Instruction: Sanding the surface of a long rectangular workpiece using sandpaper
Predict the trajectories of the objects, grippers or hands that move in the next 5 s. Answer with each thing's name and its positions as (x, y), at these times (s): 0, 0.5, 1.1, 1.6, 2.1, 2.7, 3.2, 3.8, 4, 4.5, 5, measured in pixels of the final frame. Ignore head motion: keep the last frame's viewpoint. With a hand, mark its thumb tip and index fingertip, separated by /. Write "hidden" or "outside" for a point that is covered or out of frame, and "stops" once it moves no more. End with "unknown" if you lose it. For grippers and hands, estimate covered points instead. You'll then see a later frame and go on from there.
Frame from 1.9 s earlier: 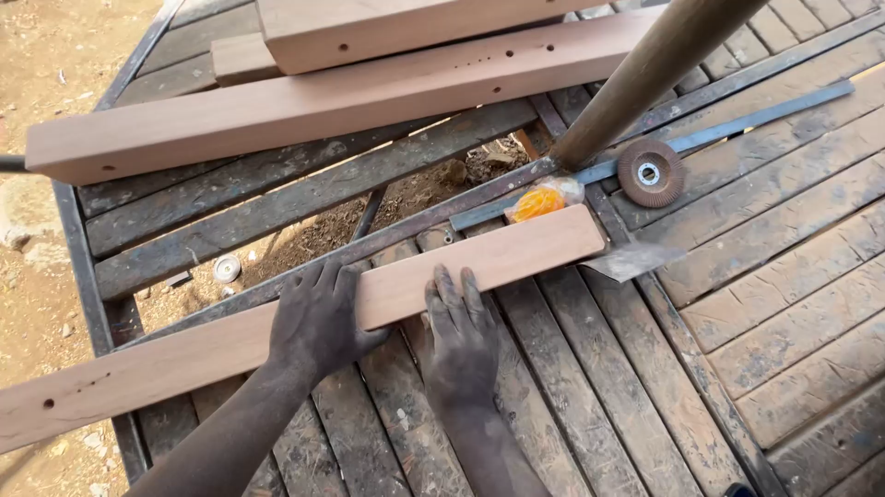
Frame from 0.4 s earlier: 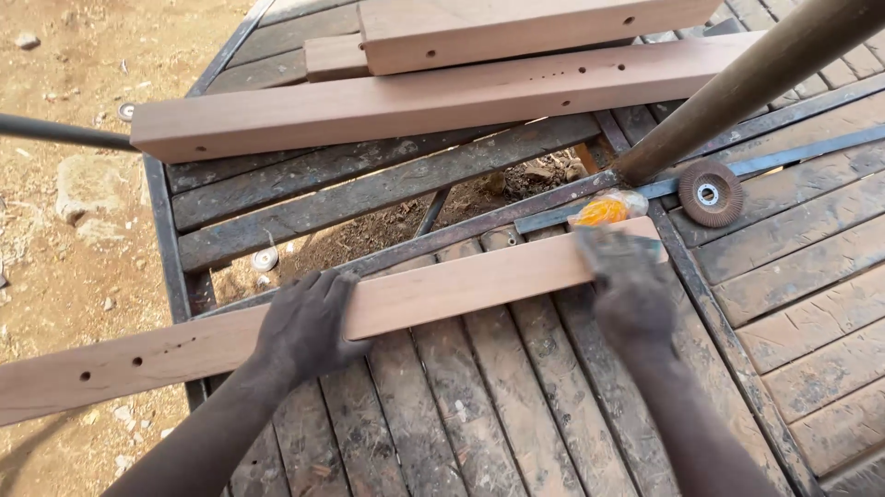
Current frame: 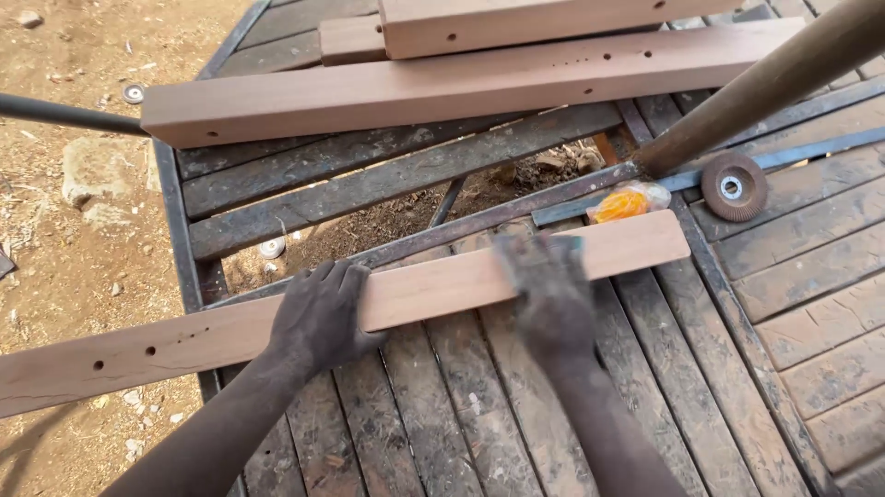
long wooden workpiece with drilled holes: (311, 315) (322, 319) (322, 317) (314, 313) (316, 311) (307, 313) (402, 314) (404, 321) (420, 315) stops
gray-green sandpaper sheet: (539, 262) (628, 263) (455, 320) (455, 312) (453, 313) (435, 299) (517, 267) (314, 343) (572, 257) (524, 264) (509, 297)
left hand: (388, 337)/(363, 277) (385, 337)/(359, 279) (386, 338)/(358, 276) (379, 337)/(356, 275) (386, 336)/(359, 281) (382, 326)/(360, 278) (455, 357)/(435, 273) (256, 388)/(230, 316) (256, 391)/(225, 322) stops
right hand: (527, 287)/(508, 241) (602, 286)/(609, 248) (418, 340)/(418, 302) (427, 347)/(419, 297) (417, 347)/(413, 300) (406, 335)/(409, 287) (491, 293)/(508, 251) (304, 406)/(273, 358) (566, 278)/(570, 252) (526, 282)/(527, 252) (530, 341)/(515, 284)

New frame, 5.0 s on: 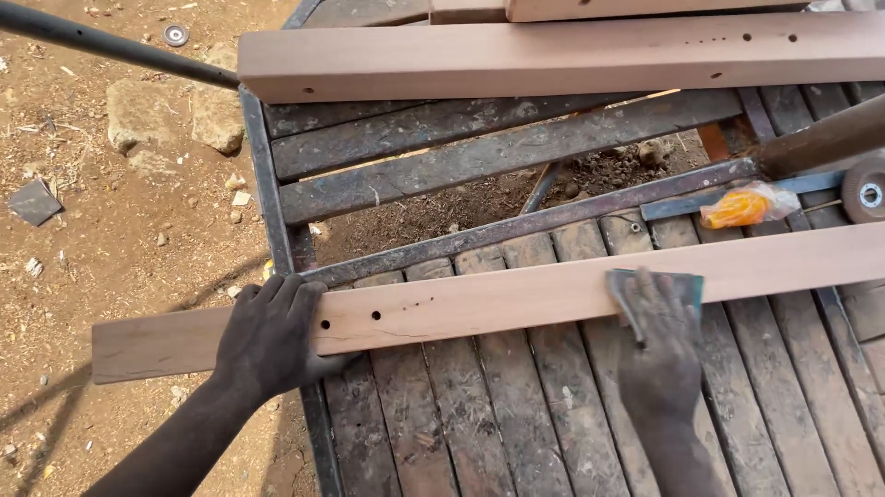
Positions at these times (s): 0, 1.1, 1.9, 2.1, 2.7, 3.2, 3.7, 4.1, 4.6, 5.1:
long wooden workpiece with drilled holes: (509, 298) (493, 293) (493, 291) (497, 291) (496, 301) (483, 334) (532, 319) (545, 320) (532, 327) (541, 323)
gray-green sandpaper sheet: (655, 298) (685, 306) (611, 282) (406, 304) (375, 322) (468, 320) (520, 341) (330, 362) (411, 332) (335, 344)
left hand: (343, 360)/(320, 294) (346, 345)/(318, 287) (352, 352)/(321, 289) (358, 356)/(319, 291) (350, 351)/(308, 297) (275, 330)/(251, 325) (147, 344)/(178, 340) (156, 337)/(187, 337) (150, 336)/(186, 340) (161, 336)/(194, 341)
right hand: (640, 339)/(633, 280) (650, 317)/(657, 284) (553, 289)/(581, 245) (373, 358)/(368, 306) (347, 366)/(338, 322) (421, 334)/(461, 292) (483, 356)/(504, 319) (319, 398)/(294, 357) (376, 345)/(389, 310) (294, 374)/(297, 337)

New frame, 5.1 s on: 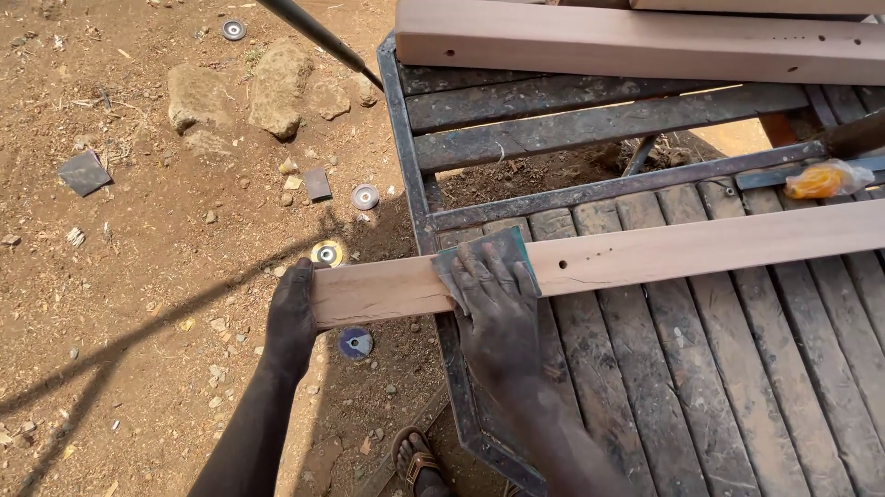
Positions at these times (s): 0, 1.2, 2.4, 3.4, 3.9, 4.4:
long wooden workpiece with drilled holes: (684, 248) (713, 263) (738, 282) (729, 287) (751, 281) (743, 279)
gray-green sandpaper sheet: (485, 268) (609, 307) (458, 346) (497, 321) (614, 306) (544, 360)
left hand: (309, 259)/(331, 270) (359, 312)/(376, 316) (352, 337)/(399, 325) (361, 334)/(382, 318) (378, 332)/(384, 316) (362, 333)/(385, 325)
right hand: (443, 296)/(449, 261) (565, 317)/(580, 280) (440, 396)/(411, 353) (457, 355)/(452, 319) (583, 339)/(580, 300) (538, 402)/(514, 366)

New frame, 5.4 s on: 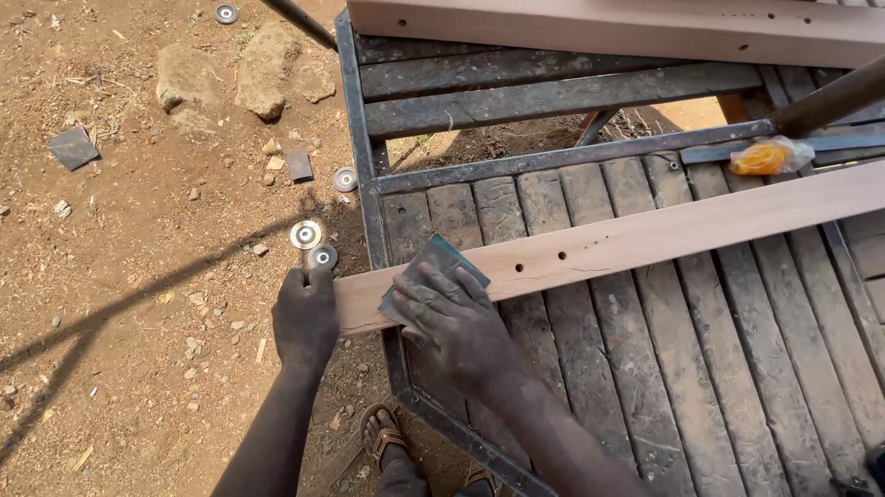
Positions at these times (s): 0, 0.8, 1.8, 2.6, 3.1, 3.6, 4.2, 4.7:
long wooden workpiece with drilled holes: (671, 232) (637, 227) (640, 233) (638, 233) (647, 233) (641, 231) (652, 238) (654, 229)
gray-green sandpaper sheet: (433, 280) (583, 225) (602, 223) (401, 237) (489, 219) (558, 213) (580, 223) (620, 219)
left hand: (324, 274)/(327, 285) (411, 200)/(399, 209) (318, 199)/(315, 229) (285, 211)/(290, 234) (282, 205)/(290, 229) (284, 204)/(294, 228) (292, 212)/(305, 227) (283, 203)/(318, 211)
right hand: (397, 331)/(388, 294) (544, 241)/(563, 196) (572, 194)/(602, 195) (349, 226)/(367, 211) (435, 198)/(461, 187) (513, 188)/(542, 189) (521, 206)/(539, 193) (570, 202)/(584, 165)

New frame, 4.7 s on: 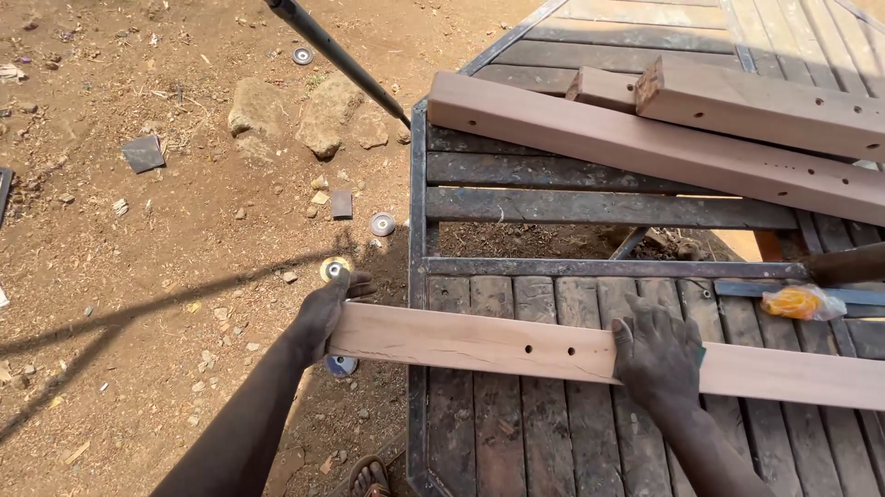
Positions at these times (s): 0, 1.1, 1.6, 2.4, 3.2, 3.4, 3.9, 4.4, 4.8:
long wooden workpiece with drilled holes: (691, 366) (689, 369) (685, 356) (659, 374) (694, 387) (666, 380) (675, 380) (687, 388) (666, 385)
gray-green sandpaper sheet: (660, 349) (500, 345) (402, 323) (648, 383) (588, 357) (566, 349) (619, 359) (537, 350) (371, 309)
left hand: (347, 271)/(373, 278) (338, 286)/(382, 297) (345, 286)/(370, 315) (324, 265)/(358, 276) (330, 262)/(371, 288) (334, 264)/(374, 281) (328, 282)/(363, 300) (312, 300)/(352, 308) (303, 281)/(337, 296)
right hand: (613, 322)/(630, 289) (452, 320)/(477, 295) (363, 299)/(375, 279) (661, 336)/(681, 365) (567, 324)/(592, 322) (556, 308)/(580, 312) (604, 321)/(630, 335) (503, 320)/(531, 314) (304, 282)/(344, 269)

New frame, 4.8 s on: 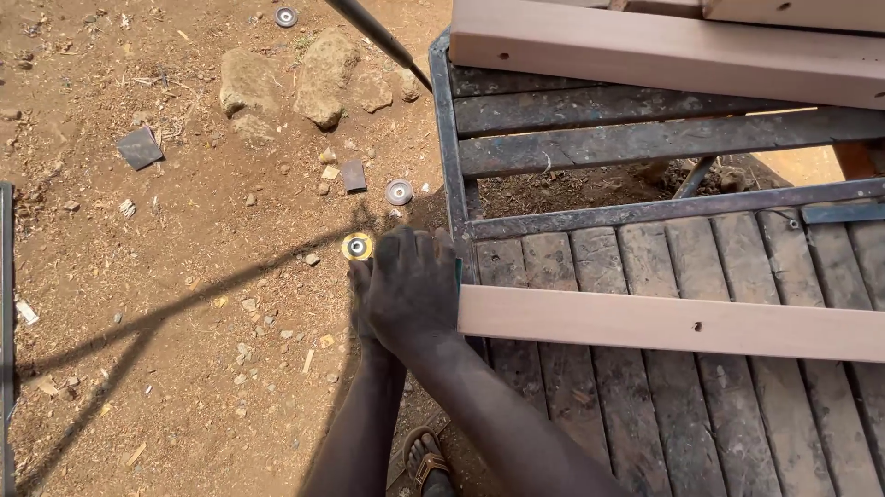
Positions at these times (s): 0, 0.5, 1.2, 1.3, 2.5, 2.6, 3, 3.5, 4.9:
long wooden workpiece with drilled holes: (767, 330) (766, 321) (758, 337) (737, 329) (766, 323) (766, 324) (750, 321) (760, 322) (744, 325)
gray-green sandpaper sheet: (422, 283) (446, 292) (631, 309) (559, 293) (496, 277) (452, 284) (808, 303) (593, 291) (693, 285)
left hand: (336, 261)/(375, 272) (356, 275)/(397, 280) (337, 280)/(391, 277) (341, 282)/(396, 279) (329, 285)/(396, 278) (329, 289)/(387, 282) (320, 254)/(356, 268) (542, 257)/(517, 274) (534, 248)/(512, 269)
right hand: (343, 262)/(385, 242) (394, 251)/(425, 237) (603, 295)/(624, 279) (518, 285)/(553, 272) (452, 264)/(469, 234) (400, 277)/(421, 240) (774, 289)/(778, 263) (563, 267)/(585, 253) (671, 266)/(682, 248)

